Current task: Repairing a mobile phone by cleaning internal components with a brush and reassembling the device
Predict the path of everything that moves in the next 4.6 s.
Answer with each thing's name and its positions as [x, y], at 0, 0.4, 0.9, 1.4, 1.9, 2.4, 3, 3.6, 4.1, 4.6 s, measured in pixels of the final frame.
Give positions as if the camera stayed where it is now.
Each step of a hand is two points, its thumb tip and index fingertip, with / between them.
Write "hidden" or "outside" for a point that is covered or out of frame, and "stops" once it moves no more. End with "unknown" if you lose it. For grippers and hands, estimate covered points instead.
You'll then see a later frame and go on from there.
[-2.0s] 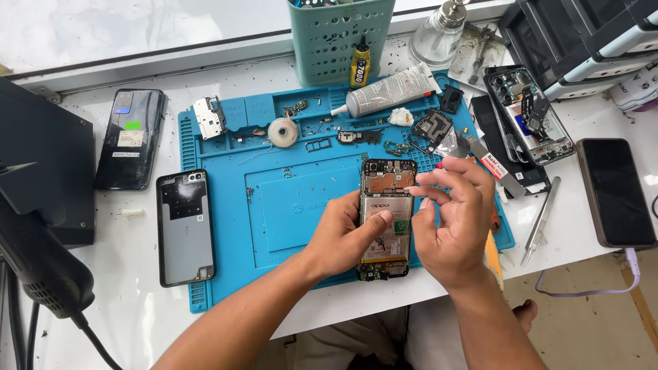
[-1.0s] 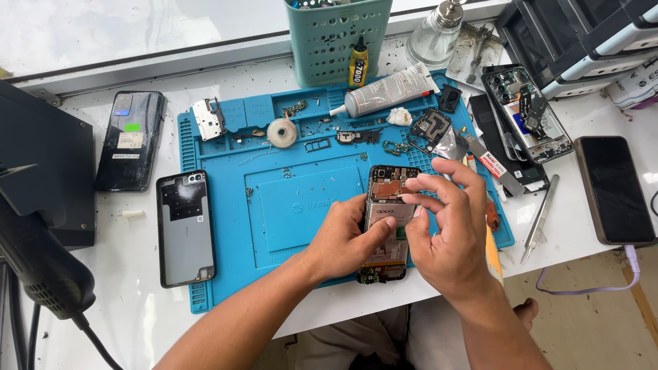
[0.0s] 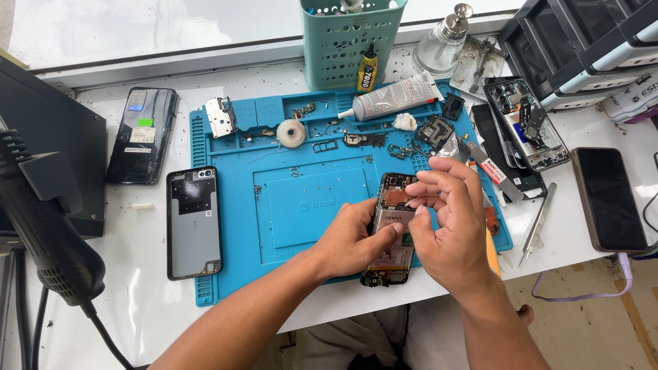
opened phone with exposed battery: [392, 229] [394, 231] [391, 235] [386, 232] [382, 230] [386, 228] [383, 232] [382, 235] [381, 239] [382, 240]
yellow-orange toothbrush: [492, 253] [492, 253] [492, 253] [492, 253] [492, 253] [480, 222] [495, 234] [462, 244] [430, 232] [473, 248]
left hand: [398, 220]/[394, 231] [400, 220]/[398, 227] [395, 209]/[404, 213] [389, 203]/[400, 197] [386, 201]/[395, 194] [389, 202]/[394, 197] [399, 214]/[397, 199] [399, 218]/[396, 207] [401, 225]/[392, 216] [401, 224]/[391, 214]
right hand: [424, 206]/[422, 176] [426, 214]/[422, 193] [426, 231]/[429, 213] [407, 239]/[413, 218] [408, 239]/[409, 221] [473, 245]/[496, 233] [498, 262]/[497, 251] [488, 264]/[483, 241] [457, 249]/[451, 230] [499, 268]/[493, 244]

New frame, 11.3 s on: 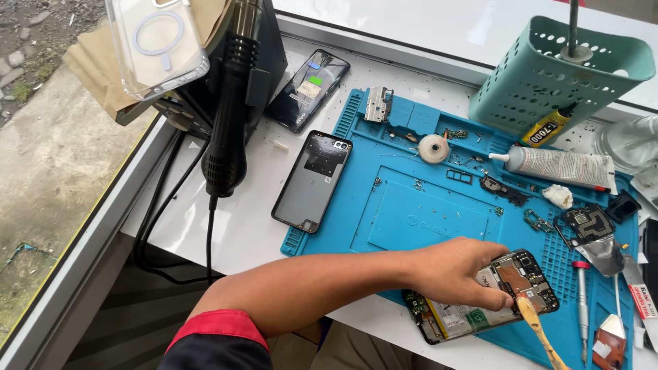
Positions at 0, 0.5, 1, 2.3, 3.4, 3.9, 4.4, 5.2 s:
yellow-orange toothbrush: hidden hidden [546, 356] [540, 353] [570, 365] outside [543, 343] [534, 336]
left hand: [511, 303]/[499, 285] [508, 304]/[495, 287] [510, 302]/[497, 286] [520, 306]/[517, 287] [524, 307]/[521, 293] [521, 304]/[518, 293] stops

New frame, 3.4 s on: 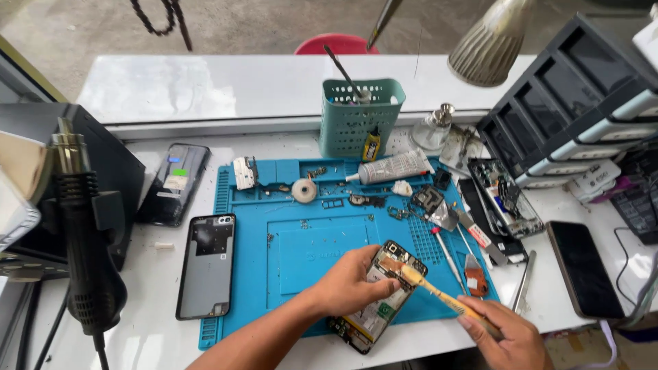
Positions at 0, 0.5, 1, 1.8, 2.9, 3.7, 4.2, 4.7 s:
yellow-orange toothbrush: [456, 305] [468, 316] [430, 302] [423, 300] [490, 268] [479, 268] stops
left hand: [400, 282]/[398, 272] [399, 281]/[397, 273] [400, 281]/[396, 272] [398, 280]/[398, 270] [394, 269]/[392, 263] [398, 275]/[395, 266] [388, 267]/[394, 264] [391, 265]/[396, 266]
right hand: [463, 321]/[461, 296] [484, 333]/[479, 314] [444, 318]/[442, 309] [438, 317]/[439, 309] [497, 295]/[500, 270] [442, 309]/[445, 294] [404, 309]/[405, 295] [385, 320]/[402, 321]

